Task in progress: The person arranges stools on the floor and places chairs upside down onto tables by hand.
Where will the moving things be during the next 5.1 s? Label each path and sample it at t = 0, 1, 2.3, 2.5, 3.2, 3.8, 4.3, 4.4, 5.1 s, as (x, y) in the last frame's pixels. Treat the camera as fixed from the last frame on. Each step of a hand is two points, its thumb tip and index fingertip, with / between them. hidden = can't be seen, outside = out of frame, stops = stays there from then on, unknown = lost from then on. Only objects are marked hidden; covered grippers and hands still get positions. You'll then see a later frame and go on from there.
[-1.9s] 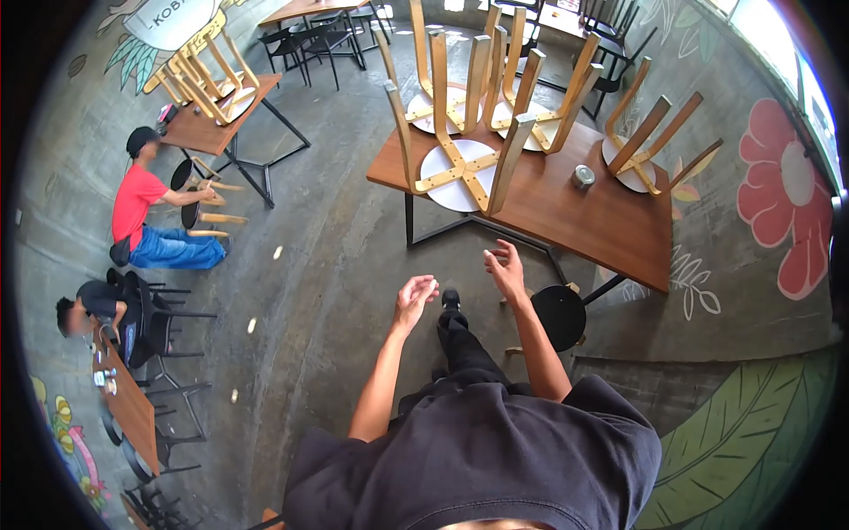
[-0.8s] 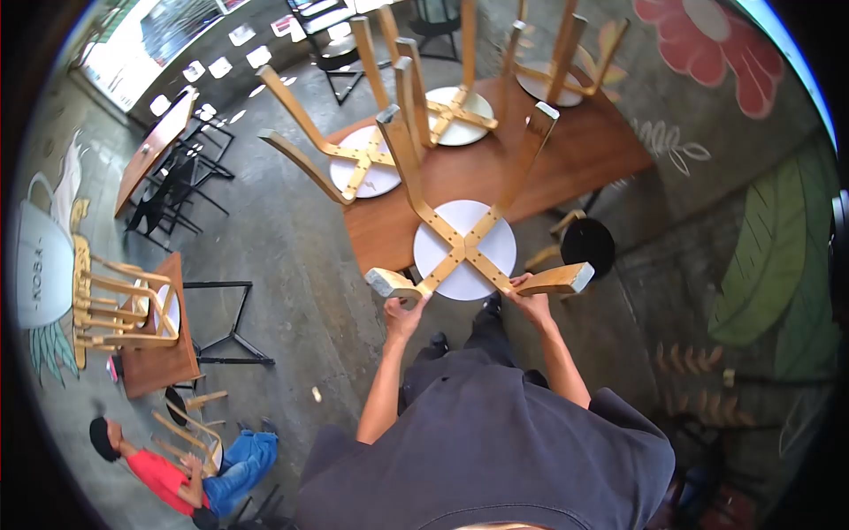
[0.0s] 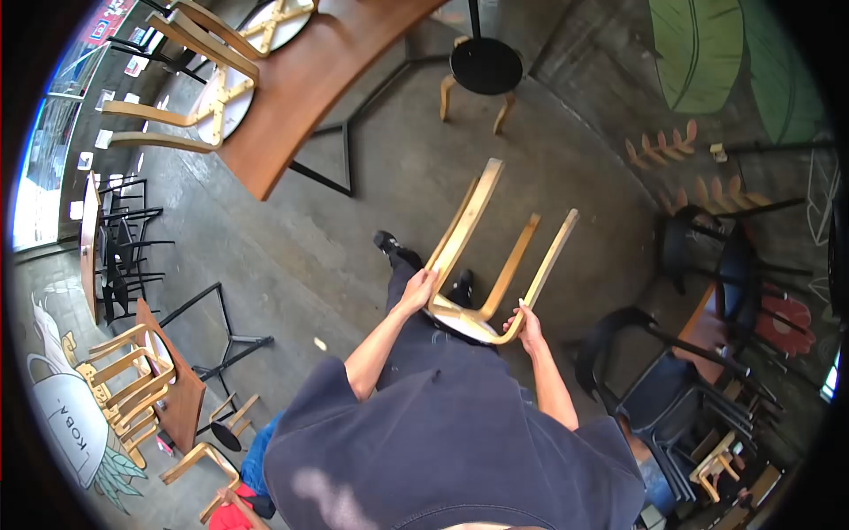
wooden stool with round black seat: (486, 289) (415, 188) (401, 153) stops
wooden stool with round black seat: (220, 103) (220, 103) (220, 103) (220, 103) (220, 103) (220, 103) (210, 104) (193, 117) (143, 236)
left hand: (437, 268)/(437, 277) (377, 193)/(380, 194) (382, 244)/(389, 250) (394, 259)/(397, 261) (136, 348)/(138, 345) (100, 233)/(104, 230) (101, 226)/(104, 225) (99, 221)/(102, 221) (141, 241)/(145, 240)
right hand: (523, 301)/(515, 310) (430, 151)/(442, 156) (435, 233)/(440, 238) (446, 211)/(452, 216) (119, 339)/(121, 334) (166, 172)/(192, 138) (175, 148)/(183, 139) (158, 159)/(164, 153) (114, 230)/(117, 228)

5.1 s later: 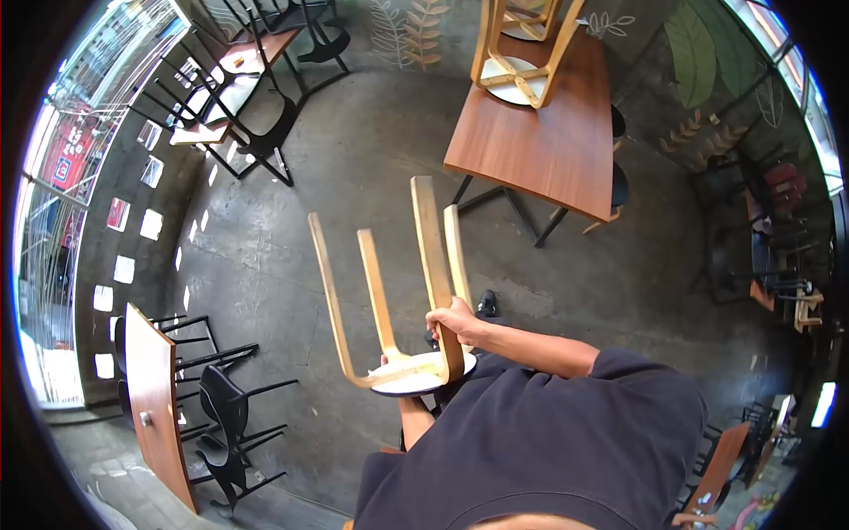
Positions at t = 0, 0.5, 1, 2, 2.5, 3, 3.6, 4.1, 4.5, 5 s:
wooden stool with round black seat: (409, 338) (429, 337) (476, 303) (485, 238) stops
left hand: (383, 355)/(398, 349) (384, 353)/(392, 351) (442, 277)/(445, 286) (491, 229)/(482, 236) (359, 160)/(358, 163) (319, 89)/(320, 90) (339, 3)/(336, 4) (324, 2)/(322, 2) outside outside
right hand: (428, 318)/(431, 313) (473, 303)/(475, 304) (529, 271)/(528, 275) (523, 242)/(525, 246) (364, 180)/(370, 180) (333, 90)/(338, 91) outside outside outside outside

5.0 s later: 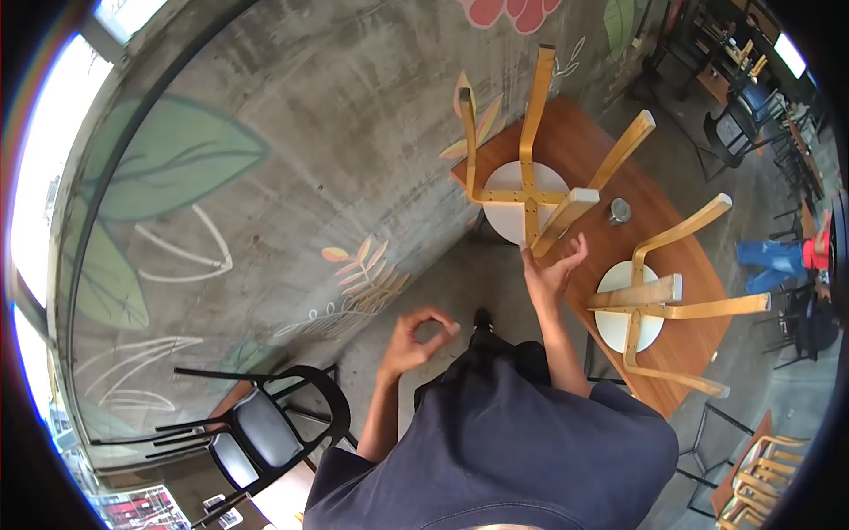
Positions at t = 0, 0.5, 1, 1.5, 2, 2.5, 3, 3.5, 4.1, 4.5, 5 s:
wooden stool with round black seat: (528, 196) (528, 198) (461, 295) (403, 370) (416, 356) (433, 316) (467, 281) (490, 271) (500, 271) stops
left hand: (453, 330)/(450, 329) (420, 261)/(417, 260) (366, 308)/(367, 296) (359, 360)/(360, 357) (373, 349)/(379, 335) (417, 296)/(416, 286) (460, 258)/(453, 255) (461, 276)/(455, 278) (382, 320)/(384, 319) (391, 369)/(406, 361) outside
right hand: (534, 244)/(579, 234) (538, 223)/(569, 216) (472, 316)/(486, 315) (430, 372)/(436, 375) (440, 388)/(443, 388) (476, 326)/(473, 329) (508, 280)/(503, 288) (502, 288)/(508, 292) (399, 362)/(408, 369) (385, 391)/(400, 383) (444, 529)/outside

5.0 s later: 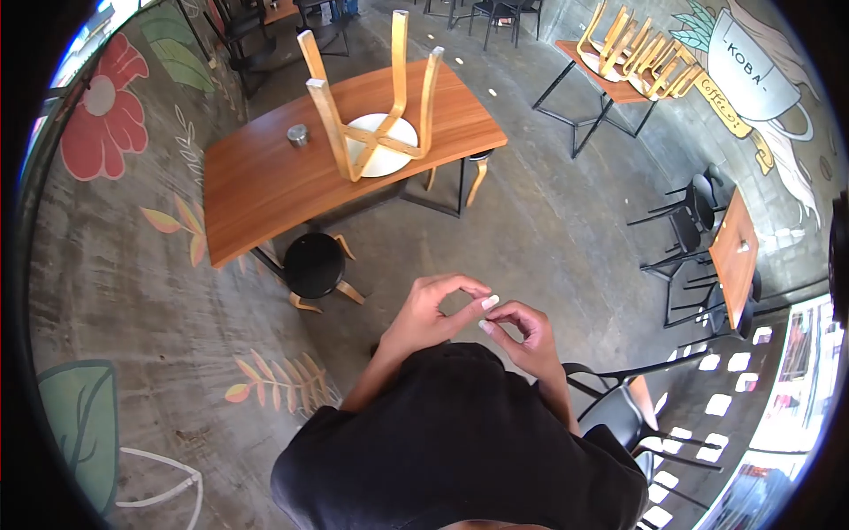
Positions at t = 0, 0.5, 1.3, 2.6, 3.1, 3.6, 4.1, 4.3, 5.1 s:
wooden stool with round black seat: (378, 136) (378, 136) (374, 136) (500, 287) (495, 307) (500, 286) (473, 263) (461, 249) (411, 230)
left hand: (487, 302)/(486, 291) (419, 166)/(410, 169) (350, 117)/(333, 118) (509, 315)/(506, 329) (550, 287)/(544, 299) (518, 270)/(506, 278) (472, 238)/(463, 253) (445, 229)/(436, 241) (425, 217)/(422, 230)
right hand: (487, 327)/(488, 320) (493, 218)/(494, 214) (419, 94)/(434, 80) (522, 233)/(509, 232) (505, 292)/(506, 287) (498, 240)/(485, 221) (472, 229)/(465, 219) (452, 215)/(452, 205) (417, 205)/(415, 192)

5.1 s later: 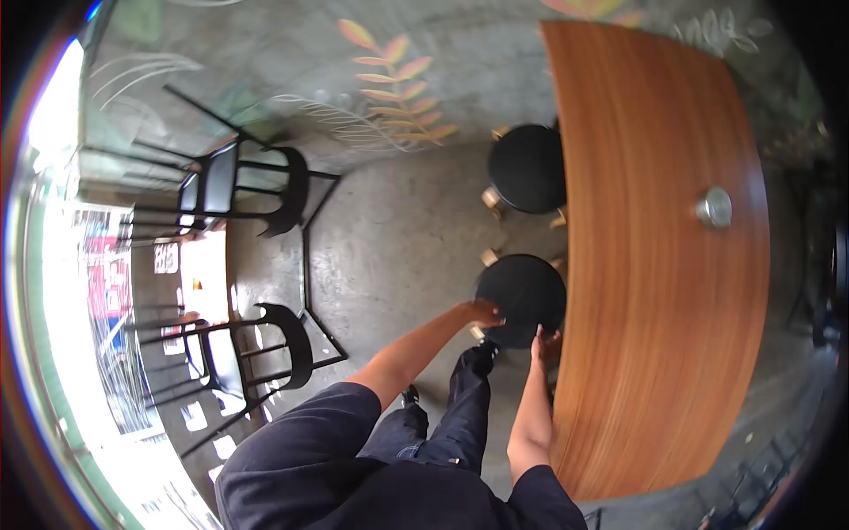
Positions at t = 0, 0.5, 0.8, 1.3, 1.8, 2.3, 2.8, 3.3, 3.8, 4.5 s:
black plastic armchair: (232, 183) (232, 183) (232, 183) (232, 183) (232, 183) (232, 183) (232, 183) (231, 187) (233, 223) (317, 230)
left hand: (504, 325)/(497, 312) (380, 431)/(380, 421) (311, 522)/(316, 514) outside (188, 493)/(184, 484) (160, 377)/(161, 371) (132, 284)/(134, 282) (152, 264)/(156, 268) (251, 323)/(282, 321) (255, 305)/(269, 317)
right hand: (539, 324)/(561, 331) (451, 379)/(460, 375) (339, 488)/(350, 477) outside (213, 462)/(212, 453) (167, 354)/(170, 348) (150, 252)/(156, 236) (185, 225)/(195, 224) (146, 209)/(152, 220) (296, 175)/(301, 176)

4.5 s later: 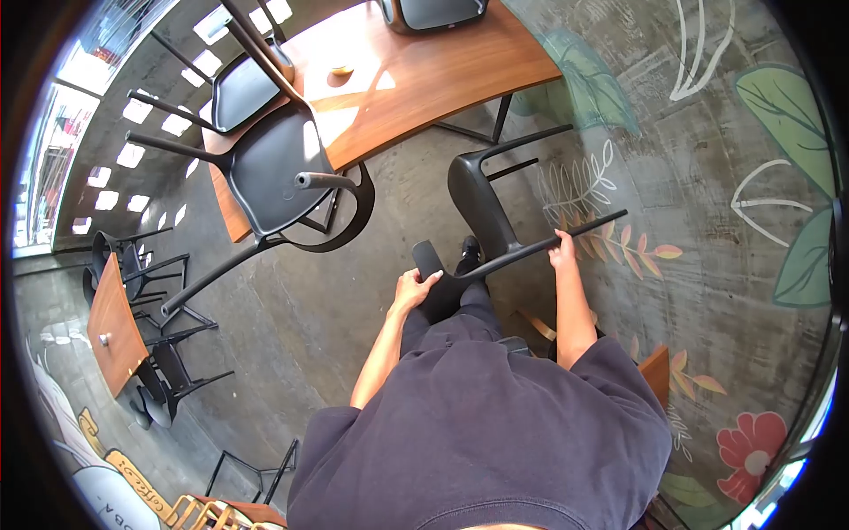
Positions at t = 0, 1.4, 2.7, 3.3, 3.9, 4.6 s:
black plastic armchair: (483, 215) (470, 195) (488, 158) stops
left hand: (440, 273)/(428, 281) (481, 212)/(460, 202) (490, 170)/(485, 171) (321, 427)/(300, 422) (178, 350)/(175, 345) (121, 290)/(123, 287)
right hand: (556, 228)/(555, 231) (545, 201)/(544, 191) (508, 218)/(512, 233) (320, 374)/(307, 365) (214, 300)/(213, 277) (212, 276)/(220, 271)

